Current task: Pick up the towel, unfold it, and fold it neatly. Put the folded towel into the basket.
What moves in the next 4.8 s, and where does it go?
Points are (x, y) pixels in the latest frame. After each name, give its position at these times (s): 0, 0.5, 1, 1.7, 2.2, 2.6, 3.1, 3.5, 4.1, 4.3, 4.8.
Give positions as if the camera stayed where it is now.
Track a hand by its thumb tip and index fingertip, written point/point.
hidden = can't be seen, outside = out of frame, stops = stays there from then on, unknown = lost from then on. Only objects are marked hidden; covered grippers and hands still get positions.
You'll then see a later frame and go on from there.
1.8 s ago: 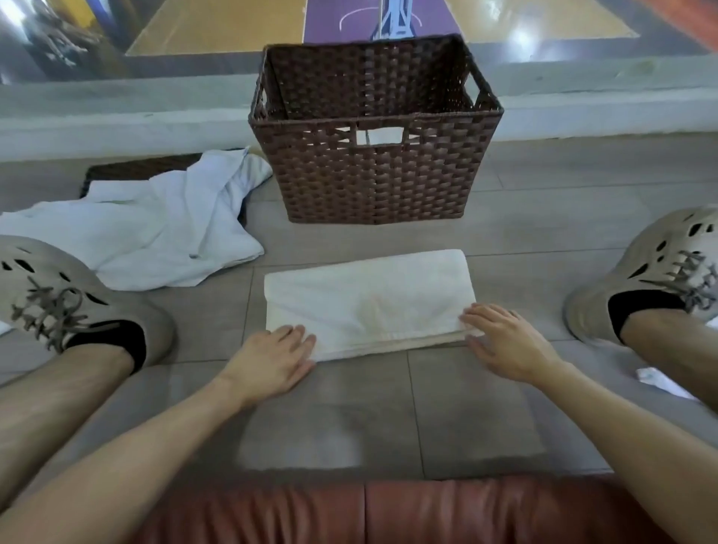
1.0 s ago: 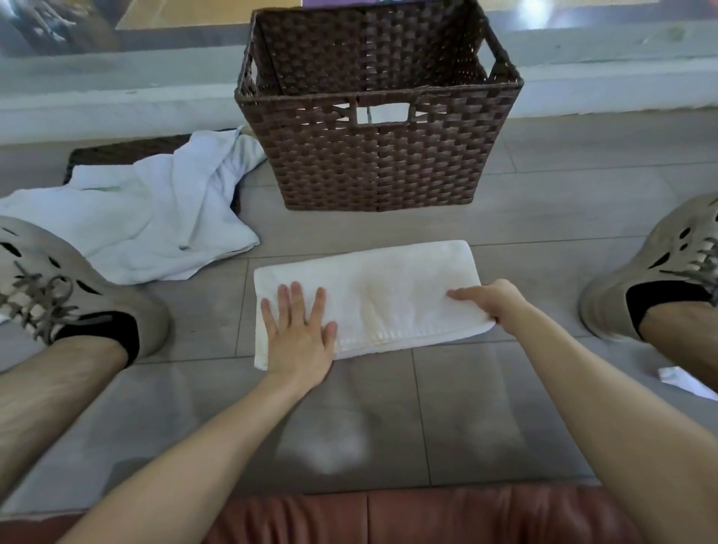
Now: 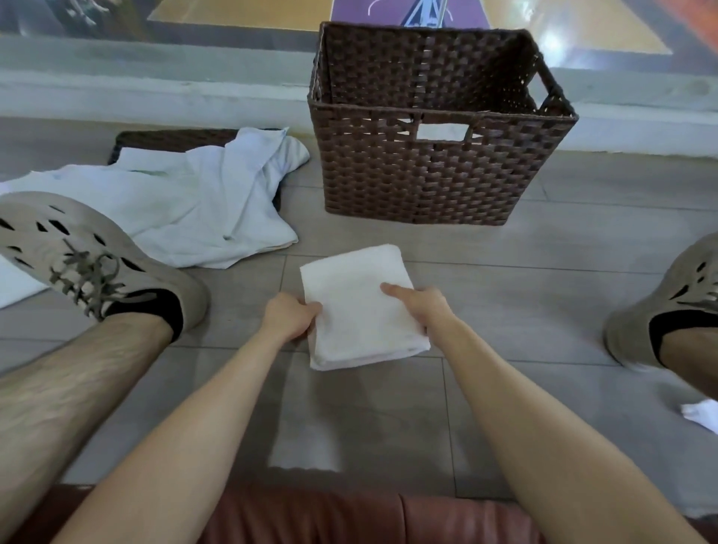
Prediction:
white towel with a faint stain: (359, 306) (385, 278) (454, 100) outside (420, 81) (458, 118) (458, 138) (460, 132) (461, 118) stops
left hand: (316, 306)/(307, 324) (357, 276)/(364, 240) (369, 72)/(363, 49) outside (378, 110)/(383, 42) (423, 141)/(429, 88) (436, 167)/(435, 107) (442, 150)/(437, 106) (212, 127)/(197, 119) (228, 208)/(193, 206) (235, 221)/(221, 231)
right hand: (379, 287)/(405, 304) (394, 267)/(396, 235) (603, 35)/(505, 84) outside (444, 93)/(453, 85) (489, 117)/(487, 123) (475, 158)/(468, 101) (468, 154)/(463, 112) (251, 113)/(252, 103) (292, 175)/(289, 170) (298, 179)/(289, 176)

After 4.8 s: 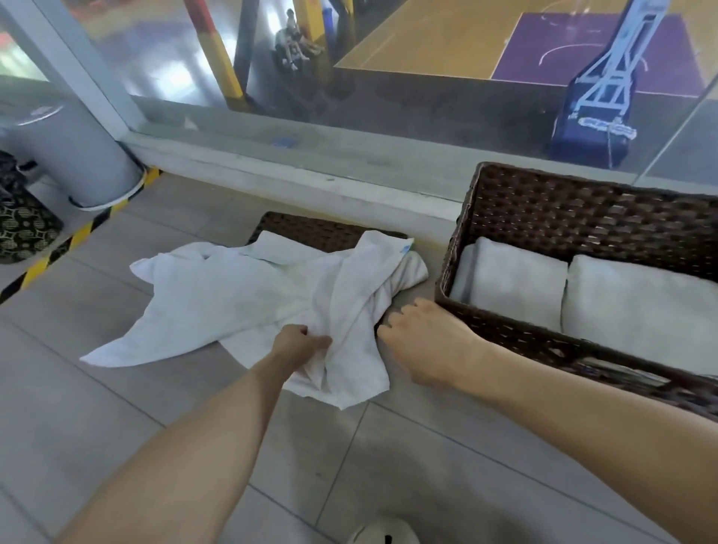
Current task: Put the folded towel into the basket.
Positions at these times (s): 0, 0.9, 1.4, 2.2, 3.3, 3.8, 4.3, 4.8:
white towel with a blue tag: (350, 314) (373, 312) outside outside outside stops
plain white towel: (252, 344) (252, 344) (252, 344) (252, 344) (296, 343) (239, 258) (343, 215) hidden
plain white towel: (202, 297) (202, 297) (202, 297) (202, 297) (202, 297) (352, 257) (357, 428) outside
left hand: (330, 339)/(316, 342) outside (520, 379)/(492, 453) outside/(416, 498) (300, 378)/(304, 362) (180, 118)/(194, 115) outside unknown
right hand: (403, 345)/(394, 335) (574, 316)/outside outside outside (424, 521)/(415, 486) (494, 459)/(499, 443) (545, 467)/(580, 402) unknown

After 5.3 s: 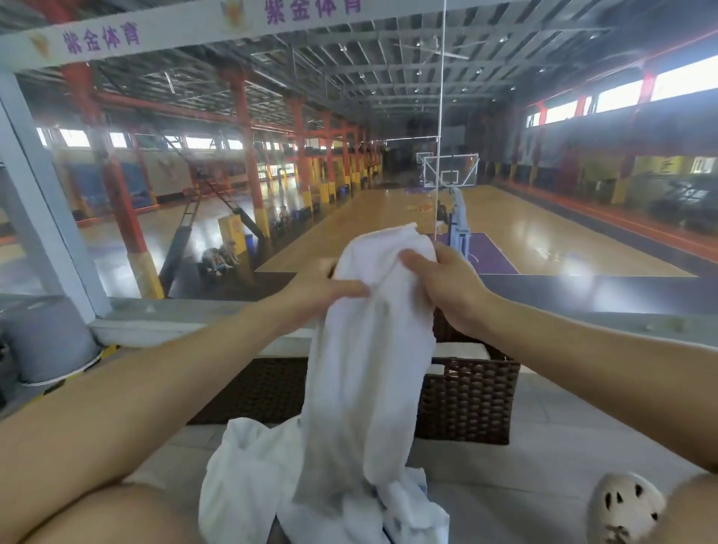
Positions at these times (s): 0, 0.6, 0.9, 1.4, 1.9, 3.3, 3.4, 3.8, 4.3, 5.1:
plain white towel: (370, 353) (381, 396) (380, 398) (364, 414) (348, 434) (390, 407) (391, 421) (398, 393) (427, 392) (430, 416)
left hand: (374, 288)/(368, 273) (394, 319)/(393, 321) (346, 334)/(319, 338) (343, 313)/(325, 326) (348, 330)/(341, 324) (392, 346)/(383, 346) (392, 355)/(379, 350) (366, 352)/(356, 350) (361, 382)/(349, 376) (403, 351)/(399, 335)
right hand: (405, 251)/(395, 252) (386, 326)/(406, 333) (421, 345)/(447, 348) (379, 338)/(355, 322) (399, 374)/(408, 379) (408, 378)/(433, 364) (394, 371)/(425, 369) (412, 312)/(420, 314) (425, 291)/(429, 293) (435, 320)/(426, 318)

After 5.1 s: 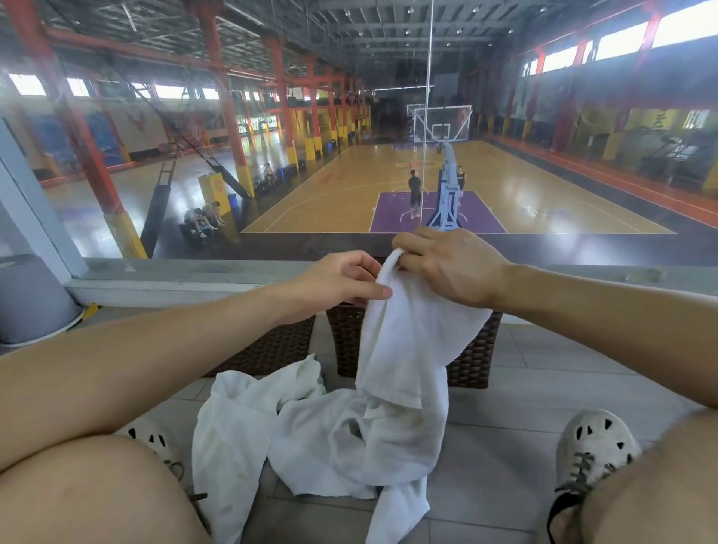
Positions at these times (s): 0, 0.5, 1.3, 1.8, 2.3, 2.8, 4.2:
plain white towel: (409, 359) (400, 352) (409, 349) (374, 362) (352, 321) (359, 291) (313, 301)
left hand: (385, 298)/(381, 283) (328, 264)/(325, 261) (375, 319)/(346, 318) (302, 285)/(291, 280) (264, 218)/(263, 220) (266, 186)/(264, 182) (282, 162)/(286, 159)
right hand: (418, 266)/(409, 265) (402, 258)/(405, 265) (406, 251)/(409, 259) (462, 314)/(476, 316) (454, 229)/(471, 238) (458, 192)/(468, 173) (331, 331)/(338, 324)

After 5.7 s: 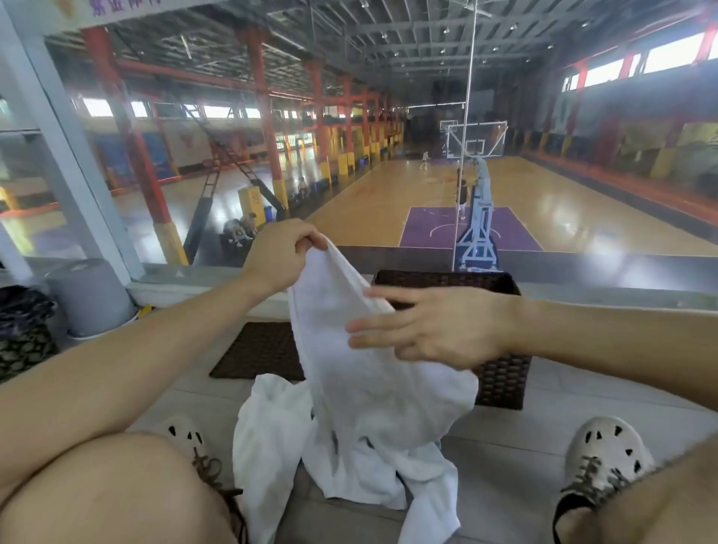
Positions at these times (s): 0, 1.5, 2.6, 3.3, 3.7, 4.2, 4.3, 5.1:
white towel with a blue tag: (381, 473) (381, 473) (381, 473) (365, 442) (316, 419) (258, 370) stops
plain white towel: (365, 370) (392, 343) (568, 281) (505, 390) (459, 390) (429, 341) (438, 332) (483, 485)
plain white towel: (269, 443) (269, 443) (269, 443) (269, 443) (260, 417) (240, 389) stops
left hand: (302, 239)/(323, 247) (394, 258)/(381, 224) (504, 335)/(495, 317) (422, 505)/(422, 460) (351, 464)/(356, 435) (407, 394)/(400, 363) (398, 388)/(394, 364) (440, 448)/(433, 426)
right hand: (408, 345)/(403, 346) (387, 269)/(413, 267) (581, 193)/(589, 195) (493, 338)/(488, 342) (443, 343)/(441, 348) (439, 281)/(444, 283) (465, 267)/(474, 270) (578, 487)/(613, 508)

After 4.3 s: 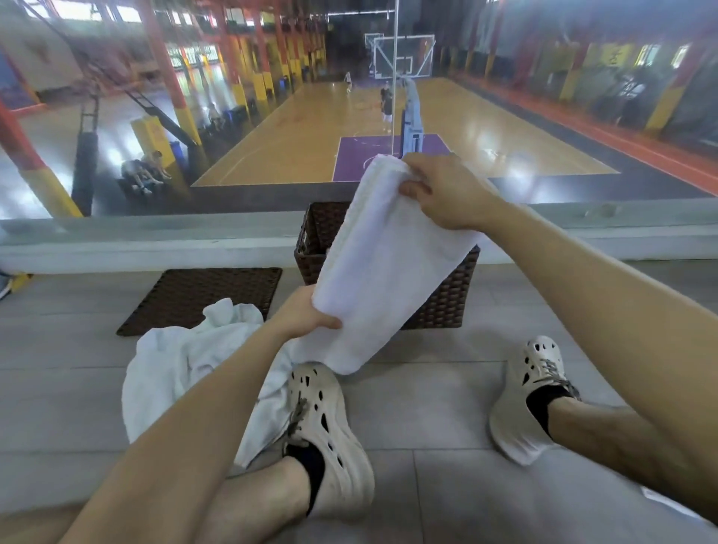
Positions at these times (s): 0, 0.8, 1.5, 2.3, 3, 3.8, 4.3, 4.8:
plain white towel: (381, 264) (430, 400) (424, 398) (392, 381) (363, 387) (385, 332) (387, 286) (395, 249)
left hand: (343, 328)/(337, 303) (389, 376)/(381, 356) (436, 404)/(428, 375) (358, 325)/(384, 349) (324, 387)/(325, 385) (377, 318)/(378, 302) (363, 262)/(346, 236) (358, 184)/(333, 201)
right hand: (407, 185)/(418, 187) (509, 384)/(535, 395) (502, 414)/(521, 420) (394, 348)/(403, 341) (381, 386)/(403, 400) (410, 325)/(417, 300) (368, 326)/(394, 293) (423, 256)/(430, 225)

